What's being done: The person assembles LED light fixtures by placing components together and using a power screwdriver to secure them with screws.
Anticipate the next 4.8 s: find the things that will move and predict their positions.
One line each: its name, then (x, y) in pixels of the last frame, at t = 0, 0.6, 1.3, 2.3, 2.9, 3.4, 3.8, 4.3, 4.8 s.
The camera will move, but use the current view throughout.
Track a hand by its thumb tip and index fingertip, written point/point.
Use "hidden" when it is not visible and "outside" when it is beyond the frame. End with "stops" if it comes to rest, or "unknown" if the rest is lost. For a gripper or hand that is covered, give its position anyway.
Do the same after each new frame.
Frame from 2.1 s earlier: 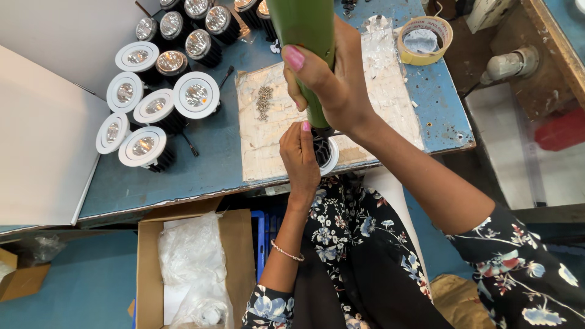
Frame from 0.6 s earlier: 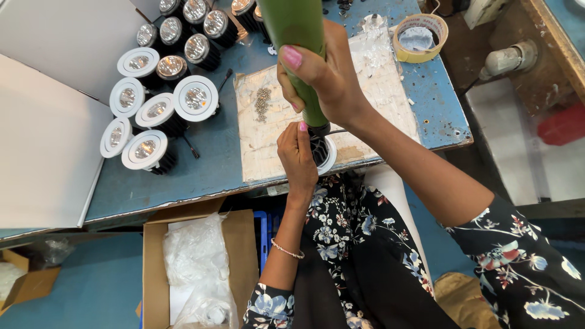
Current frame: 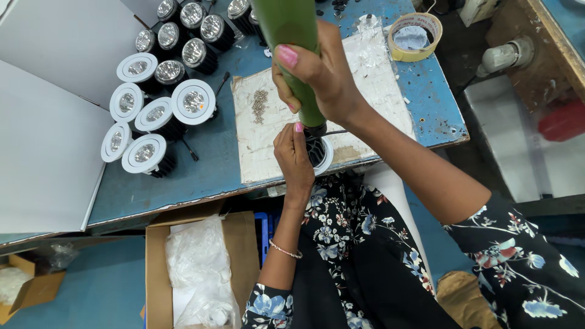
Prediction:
green power screwdriver: (294, 50) (296, 48) (436, 15) (554, 61) (528, 63) (510, 111) (467, 143) (452, 133) (439, 136)
black LED downlight with white trim: (316, 153) (315, 151) (304, 151) stops
small metal screw: hidden hidden hidden hidden hidden hidden (353, 197) (342, 194) (346, 193)
left hand: (297, 123)/(305, 136) (296, 121)/(306, 131) (307, 95)/(307, 94) (348, 95)/(352, 94) (353, 89)/(351, 88) (355, 183)/(343, 172) (345, 195)/(330, 183) (336, 197)/(323, 188) (342, 200)/(323, 190)
right hand: (285, 55)/(285, 66) (288, 49)/(285, 68) outside outside/(523, 53) outside/(502, 59) outside/(535, 79) (521, 100)/(510, 122) (492, 100)/(506, 126) (439, 94)/(457, 124)

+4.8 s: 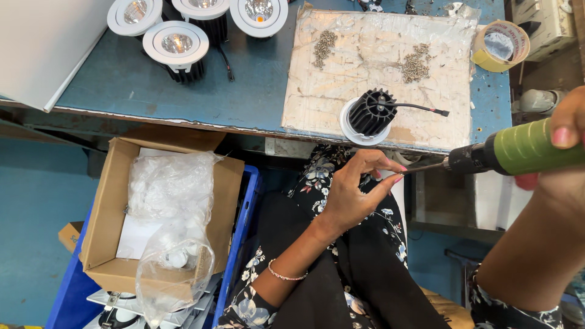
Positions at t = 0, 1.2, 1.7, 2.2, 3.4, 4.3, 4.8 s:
green power screwdriver: (530, 148) (534, 138) hidden hidden (478, 78) (471, 74) (470, 77)
black LED downlight with white trim: (370, 115) (376, 108) (381, 106) (383, 107) (383, 112) stops
small metal screw: (403, 173) (417, 168) hidden hidden hidden hidden hidden
left hand: (399, 177)/(385, 161) (378, 150)/(369, 61) (388, 143)/(368, 69) (393, 140)/(371, 70) (433, 71)/(425, 69) (433, 76)/(428, 72) (433, 78)/(429, 72)
right hand: (558, 107)/(558, 142) (557, 56)/(546, 90) unknown

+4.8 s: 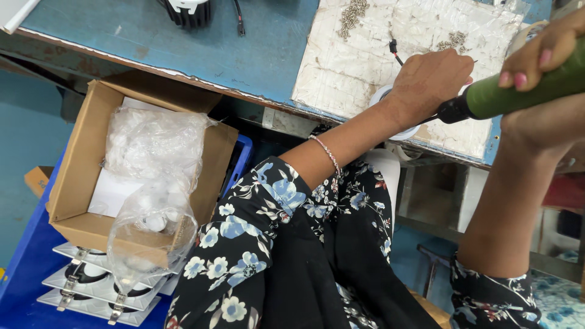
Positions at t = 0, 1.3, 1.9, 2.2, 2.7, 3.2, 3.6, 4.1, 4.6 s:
green power screwdriver: (521, 90) (577, 70) (570, 52) outside outside outside outside outside outside
black LED downlight with white trim: (402, 110) (417, 101) (418, 95) (415, 97) (399, 105) (404, 99) (409, 123) stops
left hand: (465, 82)/(463, 75) (419, 129)/(405, 60) (424, 124)/(411, 66) (423, 124)/(409, 66) (395, 123)/(424, 72) (436, 82)/(426, 83) (426, 87)/(429, 93) (424, 91)/(425, 97) (426, 92)/(425, 96)
right hand: outside/(553, 44) outside outside outside outside outside outside outside outside

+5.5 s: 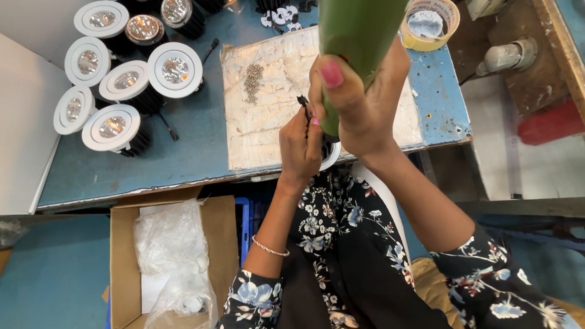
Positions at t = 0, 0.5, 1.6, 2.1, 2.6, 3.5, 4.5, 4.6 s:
green power screwdriver: (352, 46) (366, 32) (403, 34) (407, 36) (432, 22) hidden outside outside
black LED downlight with white trim: (323, 149) (328, 149) (311, 149) (304, 166) (271, 154) (248, 187) (183, 124) (183, 124)
left hand: (315, 117)/(319, 115) (320, 115)/(324, 112) (315, 116)/(313, 119) (311, 127)/(312, 134) (236, 132)/(249, 124) (242, 180)/(248, 162) (240, 138)/(232, 137) (247, 137)/(243, 135)
right hand: (330, 62)/(333, 54) (346, 69)/(336, 62) (381, 71)/(361, 52) (456, 34)/(383, 16) (395, 116)/(482, 35) (250, 218)/(255, 152) (292, 71)/(295, 51) (299, 43)/(305, 19)

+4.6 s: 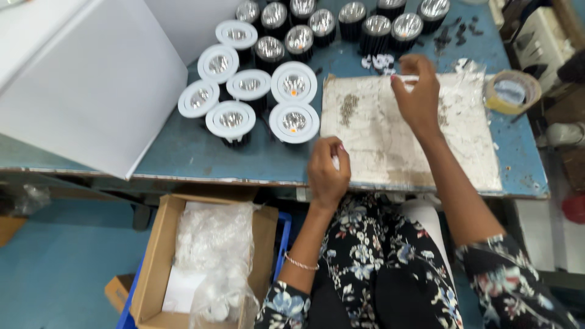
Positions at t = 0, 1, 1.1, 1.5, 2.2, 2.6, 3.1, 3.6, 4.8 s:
black finned LED module with wire: (405, 33) (461, 53) (469, 82) (502, 219) (502, 225) (465, 210) (377, 183) (403, 172) (424, 156)
white trim ring: hidden hidden hidden outside outside outside (478, 166) (419, 150) (398, 163)
left hand: (340, 146)/(337, 143) (342, 152)/(344, 148) (344, 154)/(346, 149) (535, 258)/(507, 180) (523, 248)/(497, 195) (488, 232)/(460, 183) (396, 194)/(367, 158) (424, 190)/(397, 145) (405, 190)/(392, 125)
right hand: (393, 81)/(404, 63) (438, 72)/(476, 35) (457, 101)/(486, 70) (527, 217)/(468, 201) outside outside (428, 200)/(442, 176) (418, 191)/(416, 153) (428, 175)/(429, 133)

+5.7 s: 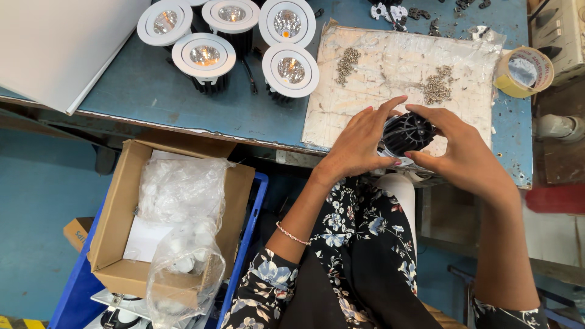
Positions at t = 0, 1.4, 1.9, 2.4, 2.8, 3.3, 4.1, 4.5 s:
white trim ring: (395, 148) (399, 148) (397, 140) (403, 133) (400, 134) (398, 134) (405, 134) (406, 144)
left hand: (401, 167)/(403, 96) (404, 170)/(402, 97) (396, 162)/(403, 102) (397, 156)/(398, 114) (396, 160)/(399, 115) (396, 162)/(397, 115) (401, 161)/(402, 112) (380, 152)/(360, 122)
right hand: (409, 158)/(410, 106) (420, 164)/(423, 103) (394, 169)/(421, 118) (399, 166)/(424, 114) (399, 169)/(417, 120) (397, 169)/(417, 120) (407, 169)/(426, 117) (431, 152)/(437, 125)

